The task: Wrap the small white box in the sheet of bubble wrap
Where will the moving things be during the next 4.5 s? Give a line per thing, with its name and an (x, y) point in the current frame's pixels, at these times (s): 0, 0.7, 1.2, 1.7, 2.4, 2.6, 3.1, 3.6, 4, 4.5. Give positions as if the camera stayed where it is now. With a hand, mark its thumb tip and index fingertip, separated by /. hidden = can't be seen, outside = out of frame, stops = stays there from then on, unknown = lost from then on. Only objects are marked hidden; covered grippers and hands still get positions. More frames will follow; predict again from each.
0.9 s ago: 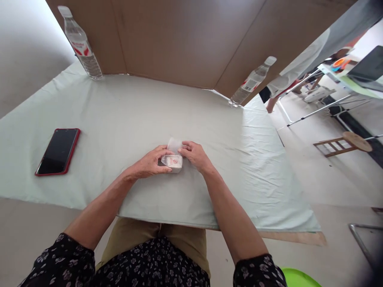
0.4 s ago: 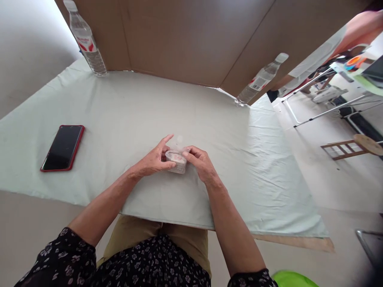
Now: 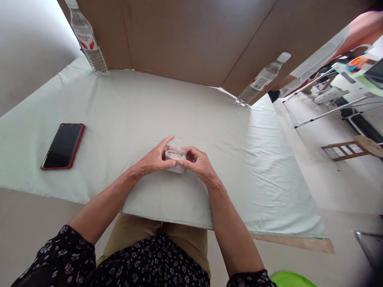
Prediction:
small white box: (176, 163) (175, 159) (169, 153) (170, 151) (170, 151) (170, 151) (170, 151) (172, 149) (163, 162) (168, 160)
sheet of bubble wrap: (176, 157) (174, 155) (169, 153) (169, 152) (170, 152) (170, 152) (169, 152) (170, 149) (170, 151) (167, 146)
left hand: (177, 163)/(173, 136) (173, 155)/(175, 144) (168, 144)/(171, 147) (167, 142)/(170, 147) (162, 146)/(166, 137) (160, 149)/(162, 133) (165, 159)/(169, 135) (167, 157)/(172, 131) (165, 146)/(166, 129) (161, 142)/(162, 133)
right hand: (178, 161)/(179, 152) (178, 143)/(177, 144) (176, 150)/(170, 149) (176, 157)/(173, 147) (176, 158)/(175, 143) (176, 158)/(175, 143) (176, 151)/(173, 148) (178, 135)/(176, 138) (188, 107)/(185, 110) (175, 148)/(182, 143)

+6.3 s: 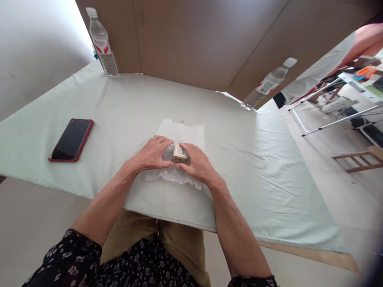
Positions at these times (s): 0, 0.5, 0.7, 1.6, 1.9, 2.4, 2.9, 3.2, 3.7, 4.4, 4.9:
small white box: (180, 153) (228, 146) (230, 147) (224, 141) (185, 153) (185, 153) (186, 152) (186, 152) (185, 155) (185, 158) hidden
sheet of bubble wrap: (179, 151) (181, 153) (181, 153) (181, 153) (181, 153) (181, 153) (184, 149) (189, 143) (185, 145) stops
left hand: (173, 162)/(175, 146) (175, 161)/(174, 140) (176, 162)/(176, 140) (172, 164)/(174, 140) (175, 166)/(177, 141) (173, 165)/(177, 144) (175, 156)/(179, 147) (180, 162)/(178, 155) (180, 153)/(175, 154) (180, 155)/(175, 155) (167, 149)/(169, 146)
right hand: (180, 161)/(180, 144) (224, 146)/(232, 137) (199, 150)/(199, 136) (219, 146)/(225, 137) (184, 159)/(184, 146) (186, 160)/(186, 146) (191, 171)/(188, 176) (196, 155)/(194, 158) (191, 151)/(190, 153) (193, 152)/(192, 151) (181, 162)/(178, 158)

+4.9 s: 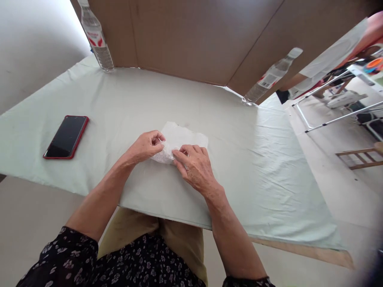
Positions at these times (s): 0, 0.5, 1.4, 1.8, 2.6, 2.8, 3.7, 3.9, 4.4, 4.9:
sheet of bubble wrap: (179, 144) (180, 143) (184, 142) (189, 141) (193, 153) (191, 153) (184, 149) (184, 147) (184, 146) (185, 149)
left hand: (163, 146)/(165, 143) (161, 148)/(151, 137) (166, 150)/(162, 148) (174, 149)/(173, 149) (180, 163)/(183, 157) (181, 163)/(184, 157) (181, 164)/(187, 154) (180, 164)/(185, 148) (181, 159)/(181, 157) (181, 160)/(190, 152)
right hand: (177, 160)/(174, 156) (174, 160)/(174, 156) (174, 159)/(173, 155) (176, 162)/(176, 158) (200, 163)/(210, 153) (196, 161)/(208, 147) (187, 157)/(196, 142) (187, 166)/(188, 147) (191, 167)/(188, 146) (192, 154)/(188, 141)

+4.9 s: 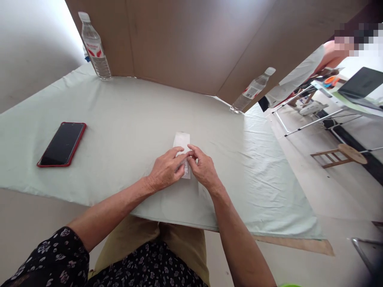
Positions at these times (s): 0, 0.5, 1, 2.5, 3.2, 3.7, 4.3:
sheet of bubble wrap: (183, 153) (182, 154) (184, 153) (183, 163) (181, 160) stops
left hand: (179, 164)/(187, 156) (179, 164)/(185, 162) (180, 163)/(185, 160) (179, 169)/(183, 161) (182, 163)/(177, 148) (184, 168)/(181, 161) (184, 168)/(183, 164)
right hand: (189, 157)/(185, 146) (182, 148)/(184, 142) (184, 146)/(184, 147) (187, 163)/(185, 159) (191, 161)/(187, 157) (189, 160)/(180, 160) (189, 153)/(191, 145)

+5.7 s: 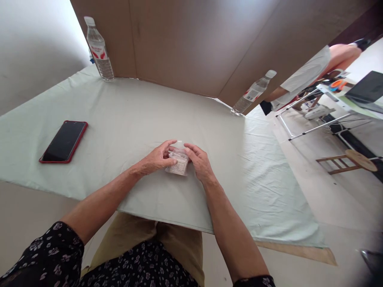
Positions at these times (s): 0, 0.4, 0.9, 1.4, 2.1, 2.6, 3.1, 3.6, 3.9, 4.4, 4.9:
small white box: (178, 164) (179, 164) (175, 160) (175, 158) (175, 158) (175, 157) (176, 169) (169, 171) (171, 163) (181, 157) (181, 157)
sheet of bubble wrap: (178, 159) (179, 160) (175, 159) (174, 158) (174, 158) (175, 157) (182, 162) (178, 162) (176, 154) (181, 149) (181, 148)
left hand: (177, 161)/(178, 142) (178, 160)/(176, 141) (175, 152)/(174, 141) (168, 145)/(170, 139) (169, 161)/(171, 139) (171, 164)/(175, 140) (180, 169)/(182, 145) (176, 157)/(179, 151) (173, 150)/(174, 141) (166, 148)/(163, 152) (159, 142)/(159, 139)
right hand: (186, 149)/(183, 146) (182, 144)/(183, 140) (180, 152)/(178, 151) (197, 147)/(197, 141) (174, 168)/(179, 141) (179, 158)/(178, 150) (200, 143)/(196, 145) (211, 141)/(211, 140) (182, 151)/(186, 154) (197, 147)/(195, 151) (202, 144)/(203, 139)

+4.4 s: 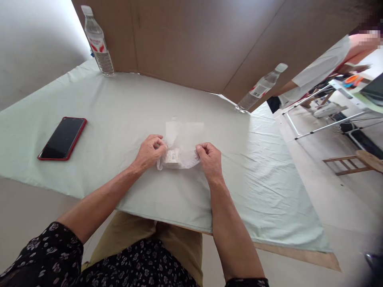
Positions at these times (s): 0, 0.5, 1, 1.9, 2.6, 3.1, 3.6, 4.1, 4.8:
small white box: (172, 158) (172, 158) (172, 158) (222, 150) (214, 152) (192, 147) (183, 152) stops
sheet of bubble wrap: (181, 147) (182, 147) (180, 158) (181, 159) (181, 159) (181, 159) (181, 159) (181, 159) (183, 144)
left hand: (166, 146)/(163, 150) (159, 140)/(158, 138) (169, 148)/(167, 152) (161, 165)/(170, 148) (168, 176)/(171, 146) (170, 178)/(172, 145) (168, 176)/(172, 145) (167, 163)/(172, 144) (176, 153)/(178, 153)
right hand: (198, 146)/(197, 150) (204, 143)/(204, 138) (184, 178)/(183, 183) (215, 148)/(224, 134) (201, 150)/(202, 140) (192, 151)/(196, 140) (183, 159)/(183, 145) (178, 183)/(180, 170) (193, 143)/(190, 145)

